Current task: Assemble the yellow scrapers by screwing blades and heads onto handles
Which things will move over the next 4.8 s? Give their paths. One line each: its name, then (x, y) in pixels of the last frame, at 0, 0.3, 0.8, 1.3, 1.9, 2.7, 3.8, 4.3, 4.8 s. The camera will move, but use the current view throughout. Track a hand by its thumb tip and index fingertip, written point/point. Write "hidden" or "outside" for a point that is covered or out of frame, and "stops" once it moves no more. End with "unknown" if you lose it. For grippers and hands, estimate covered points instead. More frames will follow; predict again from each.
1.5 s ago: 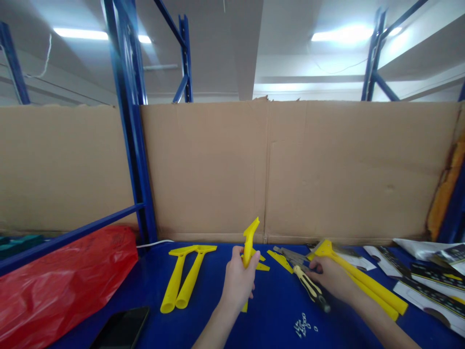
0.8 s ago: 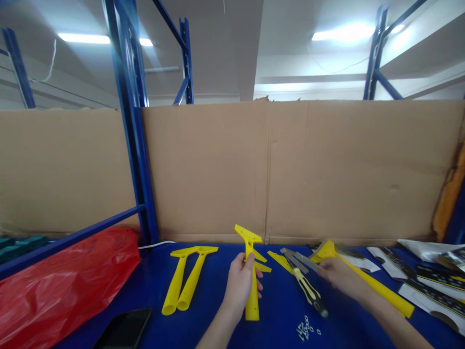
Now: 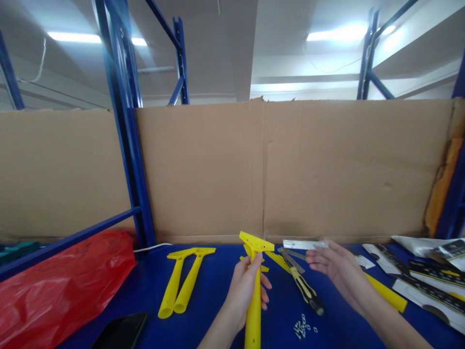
yellow scraper handle: (255, 283) (260, 295) (263, 298) (265, 302) (267, 305) (281, 305) (283, 305) (284, 305) (287, 302)
metal scraper blade: (305, 245) (291, 247) (276, 257) (272, 260) (268, 265) (271, 265) (277, 264) (278, 264) (279, 260)
left hand: (263, 248)/(261, 264) (269, 255)/(266, 262) (271, 251)/(270, 263) (278, 257)/(277, 270) (276, 254)/(280, 280) (270, 260)/(271, 264) (264, 252)/(268, 264) (269, 259)/(271, 264) (271, 256)/(271, 262)
right hand: (311, 245)/(317, 246) (303, 250)/(312, 254) (285, 259)/(288, 273) (282, 264)/(289, 284) (277, 268)/(284, 295) (283, 263)/(284, 273) (280, 263)/(283, 271) (283, 263)/(283, 270) (280, 264)/(273, 289)

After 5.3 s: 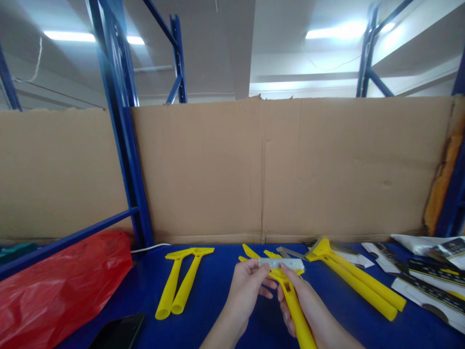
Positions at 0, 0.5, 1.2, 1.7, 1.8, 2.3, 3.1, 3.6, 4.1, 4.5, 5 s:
yellow scraper head plate: (246, 261) (246, 261) (257, 273) (253, 270) (252, 270) (232, 254) (231, 247) (240, 244) (267, 254) (279, 266) (278, 271)
left hand: (276, 261)/(275, 266) (270, 252)/(272, 266) (256, 278)/(260, 266) (246, 279)/(254, 275) (245, 277)/(251, 277) (232, 261)/(246, 248) (232, 244)/(233, 247) (236, 247)/(233, 240) (263, 252)/(260, 249) (273, 260)/(270, 258) (273, 262)/(269, 262)
right hand: (281, 264)/(278, 295) (282, 264)/(280, 292) (282, 278)/(284, 284) (283, 281)/(284, 286) (282, 282)/(284, 287) (281, 282)/(283, 286) (280, 283)/(282, 288) (278, 283)/(281, 288) (278, 285)/(280, 290) (277, 288)/(278, 293) (275, 289)/(276, 294)

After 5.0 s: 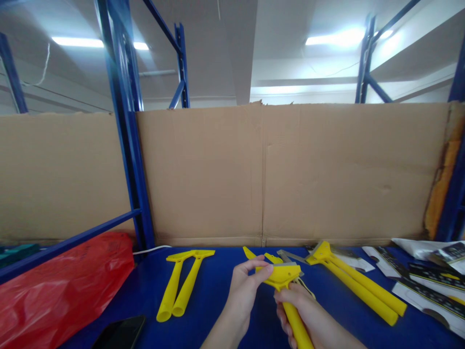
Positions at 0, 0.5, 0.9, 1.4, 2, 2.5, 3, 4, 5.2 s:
yellow scraper handle: (291, 311) (291, 311) (290, 309) (289, 308) (308, 292) (309, 293) (308, 294) (308, 294) (297, 299)
metal scraper blade: (282, 265) (280, 265) (278, 267) (279, 267) (300, 250) (301, 249) (299, 250) (298, 250) (286, 254)
yellow scraper head plate: (279, 273) (278, 275) (277, 276) (277, 275) (299, 255) (301, 255) (299, 256) (298, 256) (287, 262)
left hand: (274, 265)/(270, 265) (272, 265)/(268, 266) (267, 271)/(266, 265) (267, 270)/(269, 265) (273, 280)/(277, 283) (289, 321)/(304, 325) (298, 326)/(302, 324) (294, 331)/(301, 328) (268, 261)/(271, 266)
right hand: (275, 292)/(277, 297) (276, 291)/(278, 296) (275, 285)/(276, 297) (276, 275)/(275, 296) (290, 257)/(292, 273) (293, 257)/(294, 272) (291, 259)/(292, 274) (292, 259)/(292, 274) (281, 265)/(282, 282)

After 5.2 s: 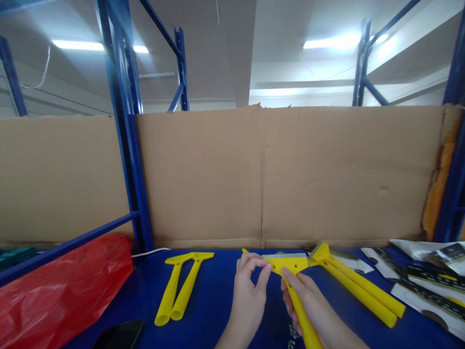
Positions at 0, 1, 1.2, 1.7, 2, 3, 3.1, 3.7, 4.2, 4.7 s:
yellow scraper handle: (296, 302) (294, 305) (296, 304) (299, 302) (301, 300) (322, 281) (305, 262) (259, 236) (260, 238) (264, 239)
metal scraper blade: (285, 256) (280, 260) (283, 260) (285, 257) (285, 259) hidden hidden (273, 267) (272, 272) (283, 272)
left hand: (267, 263)/(270, 269) (270, 268)/(266, 263) (270, 266)/(270, 264) (264, 275)/(276, 269) (264, 276)/(275, 269) (266, 278)/(276, 272) (263, 273)/(273, 273) (260, 273)/(266, 272) (262, 275)/(267, 274) (276, 279)/(274, 278)
right hand: (280, 267)/(281, 285) (277, 271)/(278, 291) (278, 269)/(279, 288) (282, 267)/(282, 286) (282, 269)/(281, 289) (289, 262)/(288, 286) (290, 264)/(286, 283) (300, 324)/(285, 330) (301, 320)/(292, 322) (275, 278)/(270, 286)

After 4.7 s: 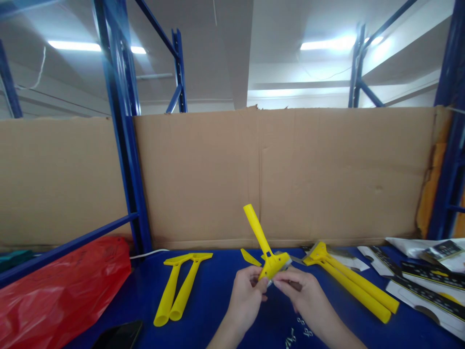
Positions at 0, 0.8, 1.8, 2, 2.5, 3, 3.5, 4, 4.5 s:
yellow scraper handle: (262, 239) (269, 241) (270, 241) (262, 241) (243, 240) (235, 240) (239, 238) stops
metal scraper blade: (280, 271) hidden hidden (283, 272) (261, 266) (254, 263) (255, 263) (254, 265) (250, 263)
cream and black screwdriver: hidden hidden hidden hidden (294, 280) (291, 265) (284, 272) stops
small metal nut: (274, 279) (274, 278) (274, 279) (271, 274) (252, 267) (245, 265) hidden hidden hidden
left hand: (274, 278)/(272, 277) (281, 280)/(280, 284) (278, 281)/(278, 285) (280, 278)/(277, 277) (255, 271)/(258, 268) (247, 269)/(250, 266) (250, 269)/(252, 266) (250, 270)/(251, 268) (244, 269)/(248, 267)
right hand: (272, 278)/(268, 285) (275, 273)/(270, 283) (276, 276)/(285, 287) (279, 269)/(284, 279) (301, 283)/(297, 283) (298, 263)/(294, 265) (291, 269)/(288, 272) (289, 278)/(282, 276) (289, 268)/(284, 257)

